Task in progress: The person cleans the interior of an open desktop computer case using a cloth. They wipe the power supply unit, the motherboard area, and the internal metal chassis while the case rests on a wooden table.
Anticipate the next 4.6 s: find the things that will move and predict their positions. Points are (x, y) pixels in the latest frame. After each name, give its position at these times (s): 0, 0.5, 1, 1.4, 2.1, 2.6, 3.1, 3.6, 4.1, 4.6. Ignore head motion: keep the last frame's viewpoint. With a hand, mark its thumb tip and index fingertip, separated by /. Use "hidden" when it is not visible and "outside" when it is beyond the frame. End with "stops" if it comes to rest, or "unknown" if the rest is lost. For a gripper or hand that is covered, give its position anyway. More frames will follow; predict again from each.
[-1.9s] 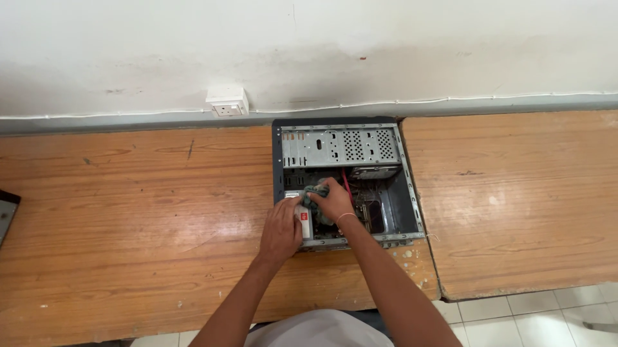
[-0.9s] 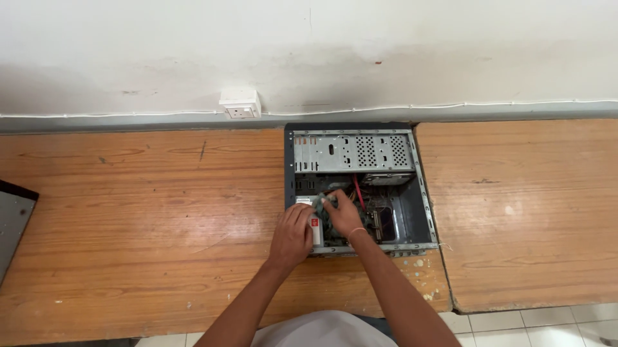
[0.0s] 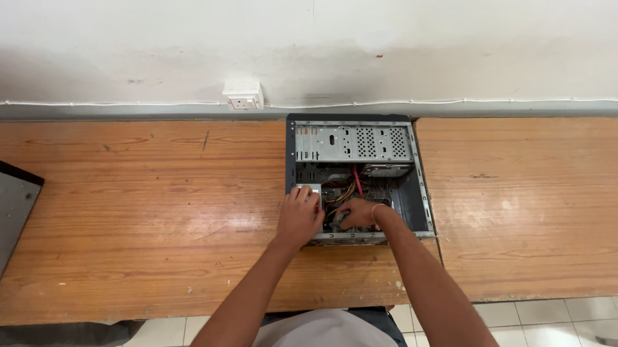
green cleaning cloth: (340, 219) (344, 216) (347, 214) (350, 212) (357, 219) (351, 209) (377, 217) (405, 212) (401, 183) (404, 214)
left hand: (320, 208)/(317, 200) (327, 202)/(321, 206) (327, 200)/(321, 205) (328, 201)/(321, 206) (328, 204)/(320, 208) (340, 217)/(343, 197) (372, 221)/(371, 215) (406, 216)/(404, 203) (402, 186)/(395, 176) (410, 220)/(405, 210)
right hand: (341, 227)/(334, 219) (330, 225)/(332, 225) (333, 227)/(332, 223) (351, 229)/(355, 222) (356, 231)/(353, 222) (351, 221)/(362, 199) (419, 194)/(428, 188) (437, 202)/(431, 213) stops

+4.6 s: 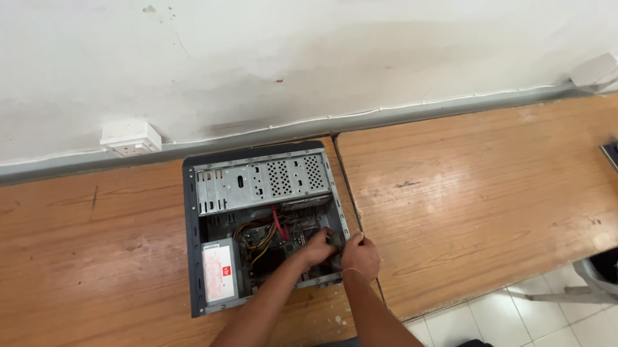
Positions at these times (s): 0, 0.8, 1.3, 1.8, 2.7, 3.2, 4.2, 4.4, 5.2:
green cleaning cloth: (334, 243) (305, 212) (303, 213) (318, 208) (334, 241) (325, 211) (342, 244) (328, 226) (330, 247)
left hand: (339, 250)/(336, 237) (296, 215)/(292, 212) (296, 216)/(284, 218) (322, 208)/(310, 209) (336, 227)/(335, 229) (335, 208)/(323, 202) (347, 255)/(332, 230) (340, 236)/(325, 216) (341, 259)/(323, 241)
right hand: (361, 232)/(361, 240) (361, 229)/(359, 238) (358, 230)/(357, 239) (360, 230)/(359, 237) (358, 230)/(355, 238) (357, 231)/(356, 239) (364, 290)/(358, 277) (355, 275)/(353, 266) (344, 276)/(348, 241)

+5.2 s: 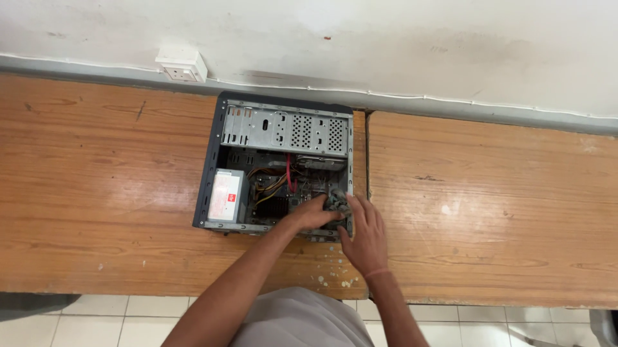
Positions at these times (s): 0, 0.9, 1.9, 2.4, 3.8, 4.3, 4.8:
green cleaning cloth: (337, 204) (270, 209) (250, 207) (290, 212) (261, 186) (265, 206) (260, 201)
left hand: (343, 217)/(332, 200) (222, 181)/(193, 177) (215, 176)/(206, 188) (217, 175)/(209, 187) stops
right hand: (341, 225)/(353, 195) (259, 218)/(261, 207) (240, 216)/(241, 210) (278, 219)/(283, 215) (259, 167)/(264, 164) (260, 189)/(265, 180) (253, 199)/(256, 192)

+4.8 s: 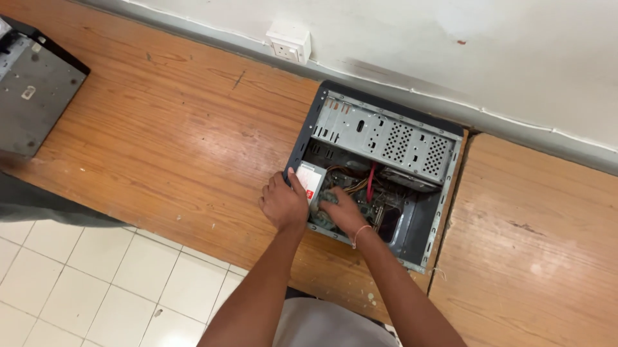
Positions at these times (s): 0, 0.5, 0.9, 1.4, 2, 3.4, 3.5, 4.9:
green cleaning cloth: (327, 205) (323, 179) (320, 183) (336, 190) (339, 185) (334, 169) (331, 173) (331, 180)
left hand: (291, 172)/(283, 177) (297, 169)/(293, 176) (307, 171)/(292, 185) (303, 170)/(289, 187) (302, 161)/(289, 179) (307, 154)/(292, 171) stops
right hand: (321, 203)/(325, 194) (314, 188)/(323, 169) (316, 201)/(315, 178) (339, 174)/(344, 170) (328, 168)/(334, 166) (327, 149)/(325, 148) (318, 155)/(323, 151) (314, 162)/(325, 154)

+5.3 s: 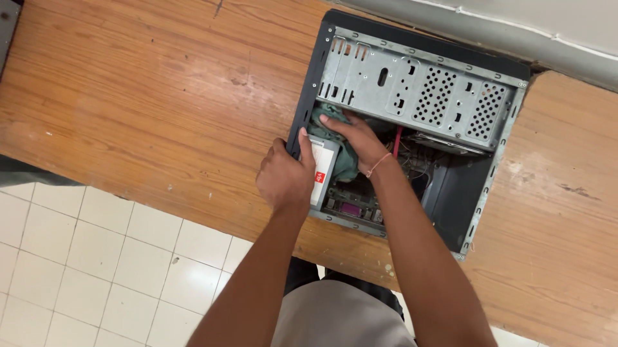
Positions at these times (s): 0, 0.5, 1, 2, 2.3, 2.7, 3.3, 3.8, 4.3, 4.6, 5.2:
green cleaning cloth: (336, 140) (335, 142) (347, 145) (351, 174) (366, 143) (369, 142) (359, 143) (348, 145) (424, 186) (427, 180) (421, 194)
left hand: (303, 132)/(285, 152) (303, 135)/(287, 155) (304, 132)/(288, 153) (305, 135)/(286, 151) (305, 136)/(288, 155) (302, 139)/(283, 154) (297, 143)/(280, 157) (295, 146)/(283, 155) (296, 160)/(279, 165) (300, 173)/(280, 170) (424, 189)/(416, 169)
right hand: (323, 119)/(322, 113) (315, 129)/(328, 113) (341, 128)/(356, 118) (354, 149)/(358, 137) (384, 133)/(388, 120) (386, 132)/(394, 117) (374, 132)/(380, 117) (359, 131)/(365, 113) (452, 187)/(464, 168) (450, 182)/(467, 170) (433, 222)/(448, 194)

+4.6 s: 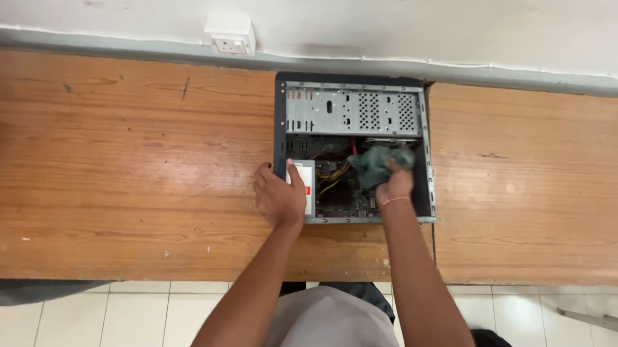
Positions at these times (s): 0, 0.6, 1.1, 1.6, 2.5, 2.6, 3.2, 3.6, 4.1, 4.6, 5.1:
green cleaning cloth: (379, 165) (377, 165) (372, 189) (397, 162) (391, 148) (389, 147) (400, 155) (382, 157) (401, 160) (376, 159) (384, 165)
left hand: (289, 162)/(272, 169) (378, 161)/(368, 156) (373, 169)/(361, 167) (392, 145)/(368, 163) (400, 146)/(374, 147) (399, 146)/(373, 146) (397, 147)/(378, 148) (384, 153)/(365, 152) (402, 147)/(391, 151) (372, 153)/(354, 158) (388, 154)/(369, 156)
right hand: (394, 159)/(401, 150) (390, 172)/(394, 158) (419, 180)/(430, 165) (414, 181)/(422, 170) (405, 181)/(419, 165) (406, 180)/(420, 164) (409, 181)/(419, 167) (410, 180)/(419, 170) (413, 181)/(422, 172) (414, 180)/(423, 170) (426, 168)/(419, 175)

